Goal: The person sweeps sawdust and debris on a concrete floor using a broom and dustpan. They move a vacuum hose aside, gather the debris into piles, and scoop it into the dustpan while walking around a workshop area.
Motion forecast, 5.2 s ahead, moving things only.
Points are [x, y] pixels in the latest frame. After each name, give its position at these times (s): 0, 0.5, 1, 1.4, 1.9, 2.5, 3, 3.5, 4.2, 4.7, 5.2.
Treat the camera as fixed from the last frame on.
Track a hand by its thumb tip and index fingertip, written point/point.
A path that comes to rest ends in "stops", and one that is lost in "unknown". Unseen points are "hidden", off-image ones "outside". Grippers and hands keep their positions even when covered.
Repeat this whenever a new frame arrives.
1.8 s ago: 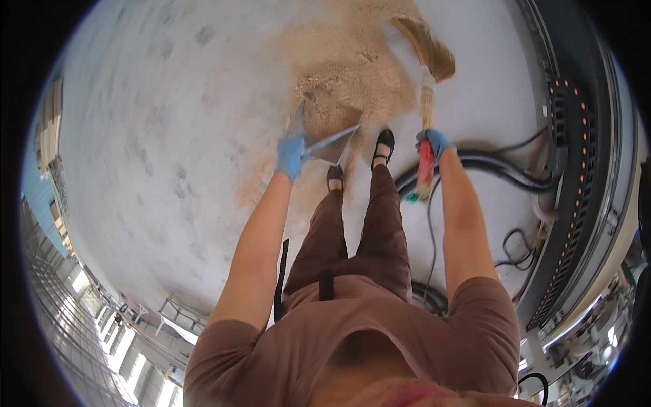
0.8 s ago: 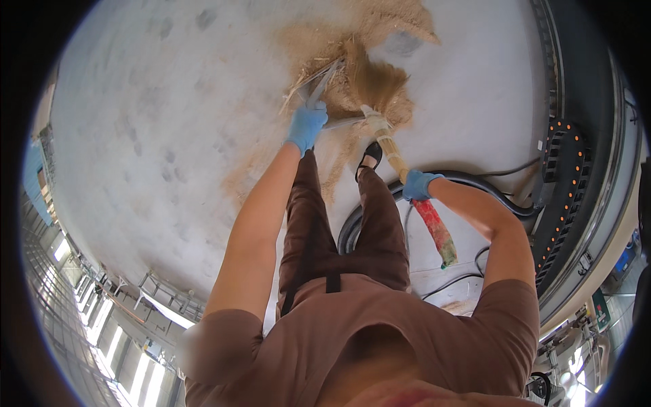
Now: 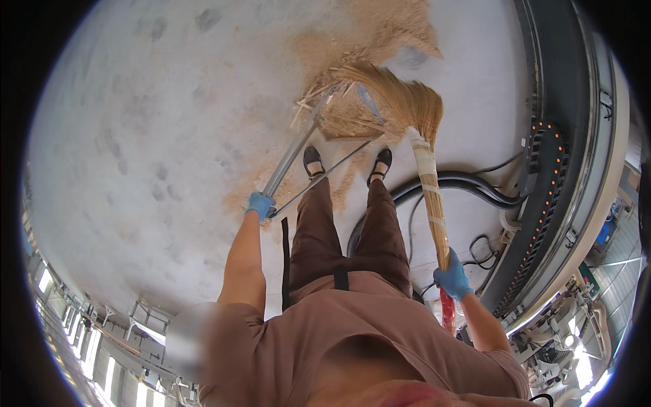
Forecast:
straw broom with red-wrapped handle: [426, 168] [422, 157] [475, 53] [459, 42] [427, 84] [397, 119] [418, 80] [394, 45] [401, 6] outside outside
long-handled metal dustpan: [344, 117] [337, 113] [365, 97] [374, 89] [370, 95] [346, 107] [342, 95] [308, 105] [242, 116] [208, 102] [144, 61]
left hand: [269, 201]/[272, 198] [298, 205]/[301, 198] [331, 154]/[330, 152] [347, 139]/[342, 141] [341, 147]/[340, 146] [337, 199]/[335, 186] [353, 208]/[347, 192] [355, 205]/[347, 195] [329, 179]/[315, 169] [306, 136]/[293, 131] [204, 72]/[198, 71]
right hand: [438, 271]/[444, 250] [436, 254]/[439, 230] [481, 89]/[487, 73] [467, 74]/[465, 63] [467, 129]/[452, 111] [458, 168]/[438, 154] [516, 161]/[491, 126] [488, 100]/[468, 82] [455, 30]/[456, 33] outside outside

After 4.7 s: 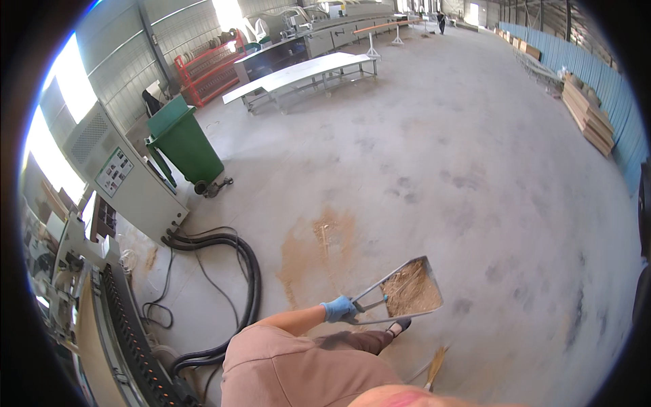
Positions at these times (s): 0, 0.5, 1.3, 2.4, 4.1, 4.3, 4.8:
straw broom with red-wrapped handle: [435, 368] [495, 347] [541, 380] [603, 361] hidden hidden hidden
long-handled metal dustpan: [409, 291] [468, 274] [577, 276] hidden hidden hidden hidden
left hand: [356, 313]/[363, 309] [426, 297]/[430, 294] [560, 275]/[557, 276] [630, 292]/[628, 296] unknown
right hand: [422, 362]/[419, 365] [484, 329]/[482, 332] [531, 390]/[529, 392] [605, 354]/[603, 355] unknown

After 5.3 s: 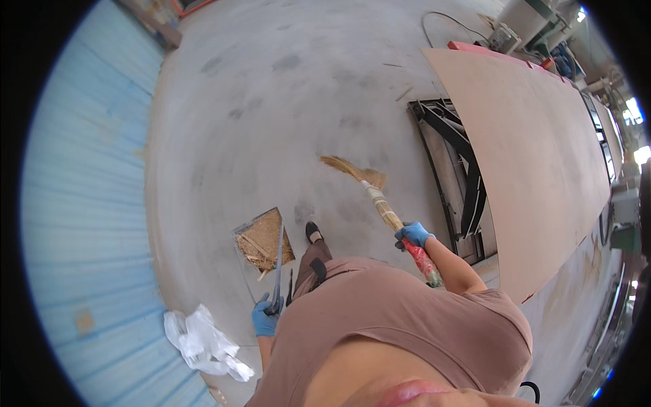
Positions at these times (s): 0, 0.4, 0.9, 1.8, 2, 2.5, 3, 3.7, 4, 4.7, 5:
straw broom with red-wrapped handle: [380, 202] [379, 125] [374, 33] outside outside outside outside outside outside outside outside
long-handled metal dustpan: [263, 242] [260, 116] [290, 25] outside outside outside outside outside outside outside outside
left hand: [268, 305]/[267, 294] [236, 159]/[240, 159] [268, 38]/[270, 43] outside outside outside outside outside outside outside outside
right hand: [397, 234]/[395, 230] [384, 153]/[384, 156] [377, 43]/[376, 47] outside outside outside outside outside outside outside outside

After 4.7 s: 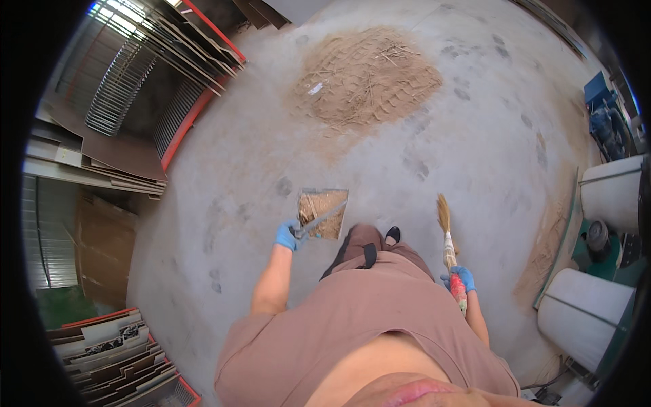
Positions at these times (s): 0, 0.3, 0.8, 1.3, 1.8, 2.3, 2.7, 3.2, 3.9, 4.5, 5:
straw broom with red-wrapped handle: [449, 249] [458, 175] [447, 106] [449, 79] [440, 77] [438, 78] [445, 81] [463, 90] [453, 126] [455, 166] [461, 154]
long-handled metal dustpan: [321, 214] [338, 146] [356, 72] [366, 56] [368, 50] [351, 52] [351, 43] [385, 24] [475, 35] [498, 67] [510, 78]
left hand: [293, 219]/[295, 222] [310, 137]/[309, 140] [342, 75]/[340, 78] [355, 39]/[352, 44] [363, 29]/[359, 31] [362, 23]/[357, 25] [363, 18]/[360, 21] [393, 5]/[391, 7] [466, 11]/[470, 13] [508, 40]/[512, 45] [528, 55]/[532, 62]
right hand: [452, 269]/[449, 270] [463, 200]/[460, 204] [455, 121]/[454, 129] [459, 85]/[460, 94] [446, 77]/[449, 89] [441, 80]/[446, 93] [442, 84]/[445, 96] [445, 89]/[440, 93] [437, 113]/[433, 118] [443, 146]/[440, 151] [454, 131]/[450, 140]

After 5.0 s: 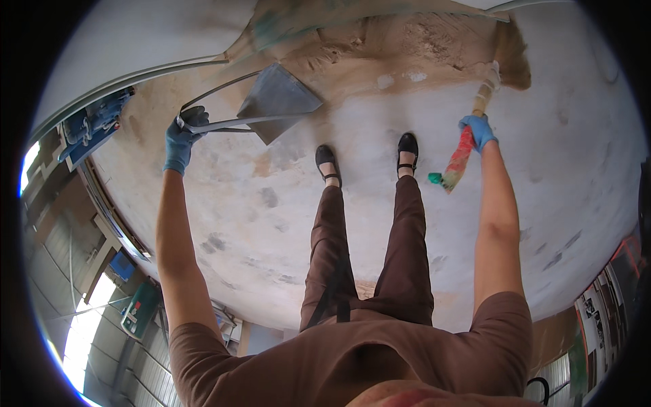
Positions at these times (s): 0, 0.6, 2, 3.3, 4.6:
straw broom with red-wrapped handle: [483, 94] [390, 98] [458, 142] [252, 150] [294, 104]
long-handled metal dustpan: [277, 104] [266, 95] [273, 87] [225, 109] [205, 116]
left hand: [197, 124]/[201, 108] [221, 133]/[223, 122] [202, 103]/[204, 107] [200, 131]/[203, 138] [148, 129]/[155, 131]
right hand: [461, 120]/[467, 115] [381, 167]/[401, 139] [455, 231]/[472, 199] [266, 191]/[269, 200] [290, 159]/[308, 137]

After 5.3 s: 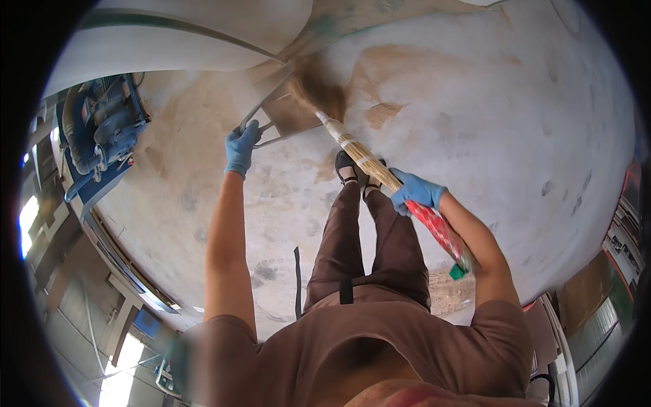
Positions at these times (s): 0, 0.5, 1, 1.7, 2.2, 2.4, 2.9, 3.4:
straw broom with red-wrapped handle: [344, 139] [448, 118] [357, 146] [335, 165] [257, 156] [291, 156] [272, 141] [241, 169]
long-handled metal dustpan: [290, 107] [299, 117] [276, 137] [230, 138] [229, 134] [226, 133] [212, 129] [199, 137]
left hand: [254, 123]/[255, 127] [235, 138]/[236, 142] [215, 155]/[216, 157] [187, 156]/[191, 159] [183, 147]/[187, 147] [176, 147]/[181, 148] [164, 138]/[168, 141] [166, 145]/[170, 146]
right hand: [396, 202]/[387, 185] [443, 168]/[446, 153] [359, 201]/[362, 185] [315, 196]/[317, 196] [260, 202]/[262, 194] [289, 217]/[297, 201] [268, 192]/[282, 174] [275, 226]/[277, 196]

